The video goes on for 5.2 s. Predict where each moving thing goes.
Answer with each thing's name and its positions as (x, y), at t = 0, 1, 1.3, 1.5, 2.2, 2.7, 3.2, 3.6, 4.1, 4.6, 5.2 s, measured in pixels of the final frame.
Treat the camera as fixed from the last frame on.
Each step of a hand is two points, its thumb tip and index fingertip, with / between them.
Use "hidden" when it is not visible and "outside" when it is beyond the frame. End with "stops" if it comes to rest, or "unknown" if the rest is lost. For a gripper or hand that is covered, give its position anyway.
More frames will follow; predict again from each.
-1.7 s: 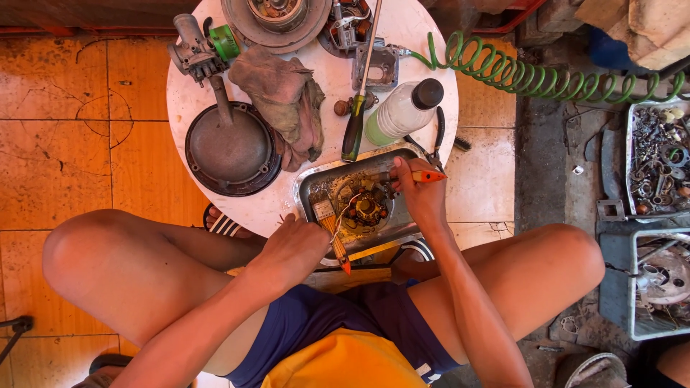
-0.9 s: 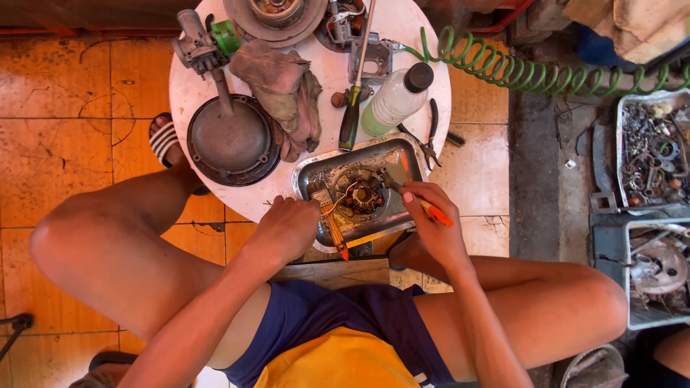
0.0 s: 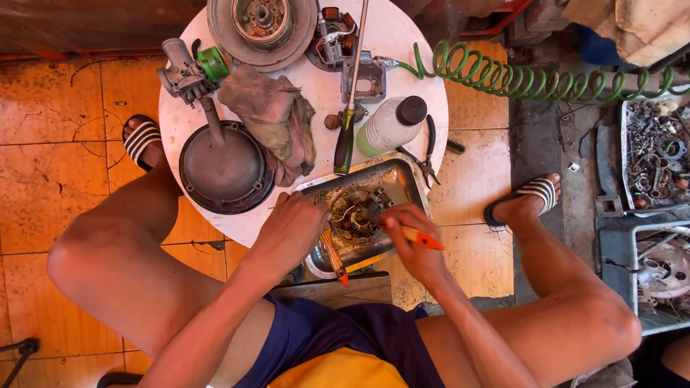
small paintbrush with orange-tipped handle: (403, 231) (396, 189) (386, 187) (388, 188) (384, 178) (389, 189) (412, 174) (411, 194) (398, 188) (391, 187) (386, 192)
left hand: (325, 212)/(321, 221) (317, 229)/(313, 239) (314, 231)/(307, 241) (314, 230)/(304, 241) (327, 250)/(320, 260) (334, 257)/(324, 267) (328, 247)/(313, 264) (322, 250)/(317, 257) (323, 247)/(317, 253) (324, 250)/(319, 255) (322, 253)/(320, 256)
right hand: (387, 218)/(377, 221) (377, 182)/(375, 191) (371, 173)/(367, 184) (367, 179)/(366, 191) (366, 170)/(370, 183) (369, 174)/(371, 185) (393, 164)/(398, 179) (402, 188)/(397, 196) (377, 176)/(376, 193) (374, 173)/(371, 193) (360, 182)/(368, 203)

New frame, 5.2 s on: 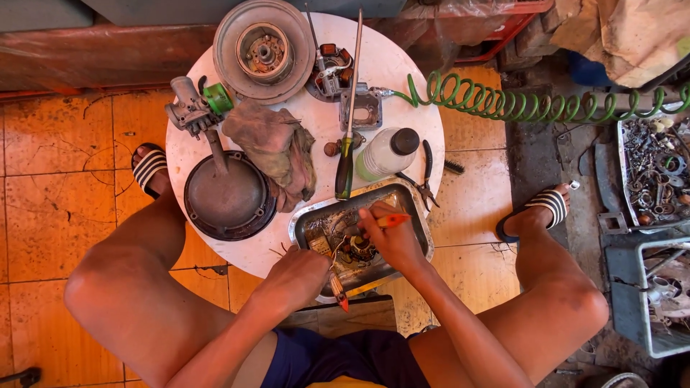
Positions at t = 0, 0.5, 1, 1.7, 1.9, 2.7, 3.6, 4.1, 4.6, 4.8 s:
small paintbrush with orange-tipped handle: (382, 222) (369, 234) (366, 235) (381, 223) (407, 215) (402, 272) (362, 288) (366, 294) (373, 288) (373, 288)
left hand: (319, 280)/(317, 282) (314, 275)/(313, 279) (313, 261)/(312, 265) (310, 260)/(310, 269) (308, 263)/(306, 273) (321, 251)/(313, 261) (325, 246)/(317, 259) stops
right hand: (357, 211)/(365, 232) (348, 213)/(358, 235) (346, 218)/(362, 239) (361, 205)/(366, 225) (391, 198)/(393, 210) (390, 245)/(379, 240) (349, 266)/(347, 263) (352, 270)/(351, 267) (363, 267)/(358, 266) (361, 267)/(357, 267)

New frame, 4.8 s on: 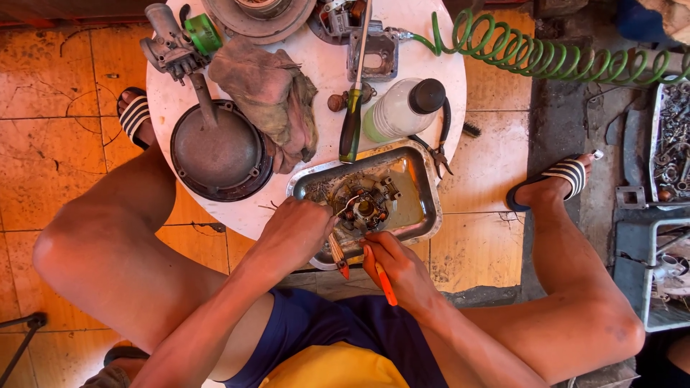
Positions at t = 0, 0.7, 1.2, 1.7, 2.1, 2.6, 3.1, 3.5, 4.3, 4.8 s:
small paintbrush with orange-tipped handle: (378, 269) (401, 262) (390, 279) (406, 258) (413, 247) (425, 247) (431, 223) (442, 218) (438, 219) (401, 195)
left hand: (330, 220)/(323, 231) (331, 220)/(323, 233) (331, 221)/(323, 231) (333, 222)/(326, 234) (334, 222)/(324, 233) (334, 223)/(326, 234) (332, 229)/(324, 236) (341, 229)/(328, 242) (340, 212)/(337, 221) (341, 216)/(342, 222)
right hand: (366, 246)/(363, 245) (389, 238)/(377, 240) (377, 253)/(371, 256) (396, 236)/(384, 240) (403, 226)/(390, 234) (419, 220)/(401, 227) (424, 203)/(407, 210) (431, 198)/(417, 206) (418, 198)/(402, 198) (381, 182)/(371, 190)

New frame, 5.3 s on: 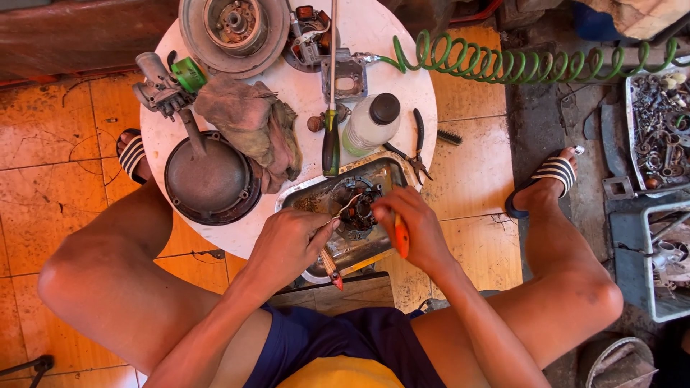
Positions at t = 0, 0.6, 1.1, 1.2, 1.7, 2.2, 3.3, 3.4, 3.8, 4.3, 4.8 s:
small paintbrush with orange-tipped handle: (397, 224) (397, 219) (397, 221) (391, 215) (387, 214) (411, 209) (377, 239) (378, 232) (363, 236) (369, 228) (364, 219)
round stator plate with coils and wires: (356, 207) (364, 213) (364, 229) (360, 220) (353, 219) (346, 215) (344, 212) stops
left hand: (331, 222)/(330, 232) (339, 224)/(347, 232) (330, 215)/(339, 226) (323, 213)/(335, 223) (319, 215)/(326, 226) (305, 215)/(300, 230) (300, 212)/(301, 219) (300, 212)/(300, 219) stops
right hand: (372, 211)/(371, 208) (356, 241)/(375, 214) (376, 241)/(377, 221) (371, 229)/(374, 213) (362, 212)/(363, 187) (396, 198)/(382, 189) (360, 225)/(351, 225) (364, 216)/(354, 213) (347, 225)/(338, 223) (352, 216)/(341, 216) (351, 206)/(341, 208)

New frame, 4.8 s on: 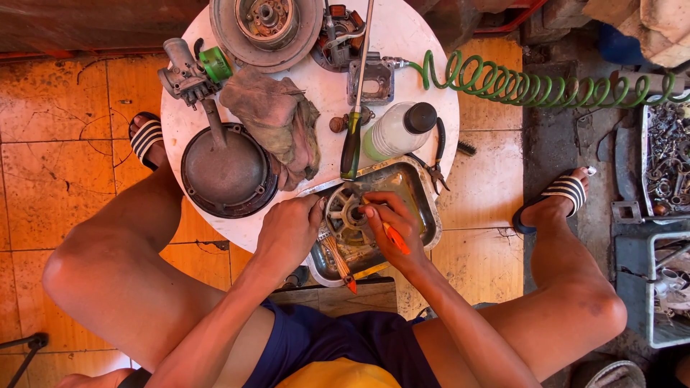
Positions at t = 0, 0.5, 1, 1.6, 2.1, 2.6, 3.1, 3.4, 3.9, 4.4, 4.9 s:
small paintbrush with orange-tipped handle: (381, 221) (370, 236) (376, 238) (412, 227) (441, 209) (390, 242) (391, 236) (390, 232) (385, 238) (387, 236) (377, 241)
left hand: (320, 204)/(318, 217) (319, 199)/(319, 212) (319, 196)/(318, 212) (319, 195)/(319, 208) (315, 197)/(311, 192) (314, 197)/(314, 197) (314, 192)/(319, 195) (314, 190)/(320, 193) (315, 189)/(321, 191) stops
right hand: (369, 207)/(359, 208) (351, 225)/(342, 228) (361, 222)/(347, 233) (393, 208)/(380, 223) (426, 201)/(435, 217) (370, 221)/(369, 229) (369, 217)/(372, 234) (373, 211)/(377, 230) (366, 218)/(371, 235) (368, 216)/(368, 222) (358, 215)/(364, 218)

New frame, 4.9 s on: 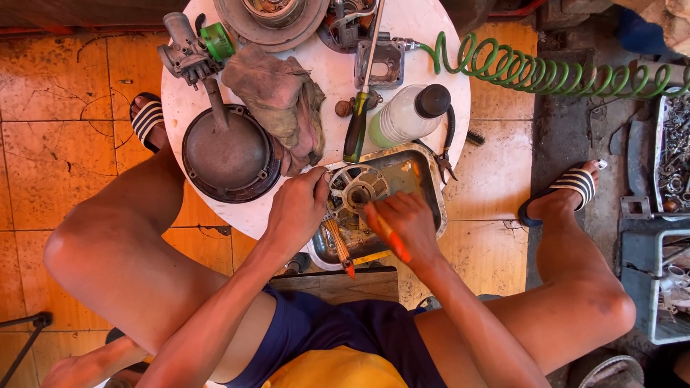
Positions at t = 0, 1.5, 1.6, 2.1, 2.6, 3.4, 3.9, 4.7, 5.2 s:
small paintbrush with orange-tipped handle: (384, 231) (391, 221) (392, 218) (382, 216) (405, 213) (410, 206) (408, 208) (414, 214) (418, 204)
left hand: (324, 176)/(330, 175) (320, 199)/(318, 203) stops
right hand: (365, 203)/(371, 207) (370, 196)/(371, 196) (371, 194)/(370, 193) (360, 193)/(365, 186) (387, 185)/(386, 201) (398, 178)/(391, 203) (392, 185)/(392, 214) (395, 188)/(398, 210) (405, 180)/(403, 206)

